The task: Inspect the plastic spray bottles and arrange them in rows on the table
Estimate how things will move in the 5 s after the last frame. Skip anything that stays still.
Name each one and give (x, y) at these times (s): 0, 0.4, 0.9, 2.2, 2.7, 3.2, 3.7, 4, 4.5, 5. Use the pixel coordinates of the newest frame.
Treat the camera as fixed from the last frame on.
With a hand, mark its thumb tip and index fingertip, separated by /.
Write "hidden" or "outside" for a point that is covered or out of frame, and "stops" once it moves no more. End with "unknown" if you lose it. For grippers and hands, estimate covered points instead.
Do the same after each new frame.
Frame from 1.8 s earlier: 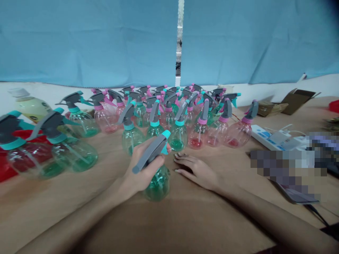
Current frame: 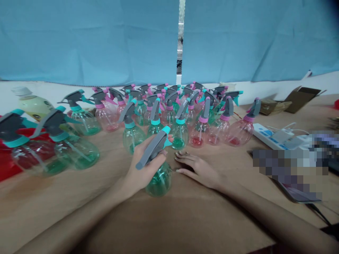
left hand: (166, 151)/(170, 145) (165, 151)/(172, 142) (164, 150)/(168, 149) (164, 151)/(163, 153) (165, 151)/(163, 152) (166, 151)/(166, 149) (165, 150)/(170, 140) (165, 150)/(171, 140) (165, 149)/(167, 149) (165, 148)/(170, 144)

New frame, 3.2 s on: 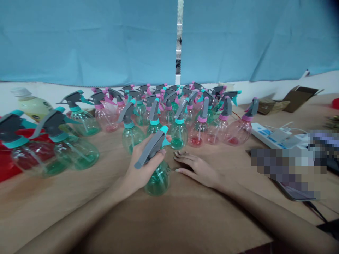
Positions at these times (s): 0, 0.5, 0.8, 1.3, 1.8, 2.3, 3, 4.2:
left hand: (165, 151)/(165, 148) (164, 149)/(169, 140) (164, 150)/(170, 139) (164, 149)/(166, 149) (164, 148)/(169, 144) (166, 149)/(169, 139) (166, 148)/(169, 143) (164, 150)/(167, 149)

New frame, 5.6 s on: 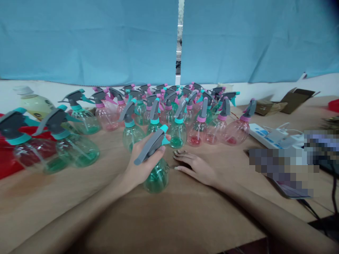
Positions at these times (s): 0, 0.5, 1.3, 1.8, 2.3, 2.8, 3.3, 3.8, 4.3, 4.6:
green spray bottle with grey trigger head: (155, 164) (154, 164) (156, 164) (154, 164) (110, 165) (100, 149) (105, 142) (104, 138) stops
left hand: (165, 147)/(169, 137) (165, 145)/(166, 145) (167, 145)/(169, 139) (168, 148)/(167, 139) (114, 161)/(107, 134) (70, 181)/(85, 176) (82, 191)/(94, 189) (90, 193)/(95, 192) (100, 209)/(102, 211) (106, 206)/(116, 205)
right hand: (178, 170)/(172, 158) (178, 169)/(172, 158) (178, 170)/(172, 158) (162, 189)/(163, 159) (101, 192)/(116, 157) (91, 166)/(98, 137) (98, 158)/(100, 131) (124, 145)/(130, 139) (120, 138)/(134, 121) (122, 140)/(133, 127)

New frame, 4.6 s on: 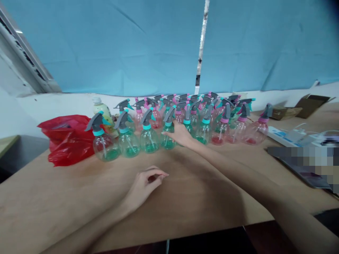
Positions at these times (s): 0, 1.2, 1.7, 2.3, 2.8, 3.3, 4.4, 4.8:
green spray bottle with grey trigger head: (169, 131) (224, 159) (211, 156) (192, 153) stops
left hand: (162, 178)/(167, 179) (209, 160)/(208, 160) (227, 152)/(220, 131) (200, 142)/(201, 136) (204, 142)/(208, 138) (202, 141)/(206, 143) (203, 142)/(206, 140) (202, 141)/(204, 146)
right hand: (164, 134)/(170, 125) (227, 165)/(231, 158) (208, 171)/(208, 155) (204, 176)/(195, 153) (208, 178)/(196, 154) (207, 174)/(196, 155) (206, 167)/(197, 155) (206, 167)/(197, 155)

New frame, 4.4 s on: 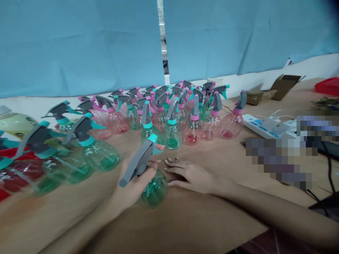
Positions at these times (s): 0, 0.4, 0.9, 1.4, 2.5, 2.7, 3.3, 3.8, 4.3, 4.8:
left hand: (156, 164)/(163, 159) (156, 162)/(160, 167) (157, 162)/(162, 168) (159, 162)/(162, 168) (154, 164)/(160, 162) (154, 165)/(159, 165) (156, 162)/(162, 162) (156, 160)/(161, 144) (156, 161)/(161, 146) (154, 164)/(163, 157)

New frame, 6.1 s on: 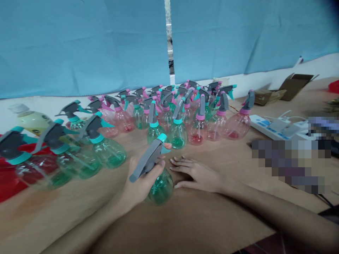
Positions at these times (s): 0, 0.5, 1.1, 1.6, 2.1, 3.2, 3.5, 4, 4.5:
left hand: (163, 159)/(170, 150) (164, 158)/(170, 153) (163, 158)/(167, 151) (163, 159)/(167, 157) unknown

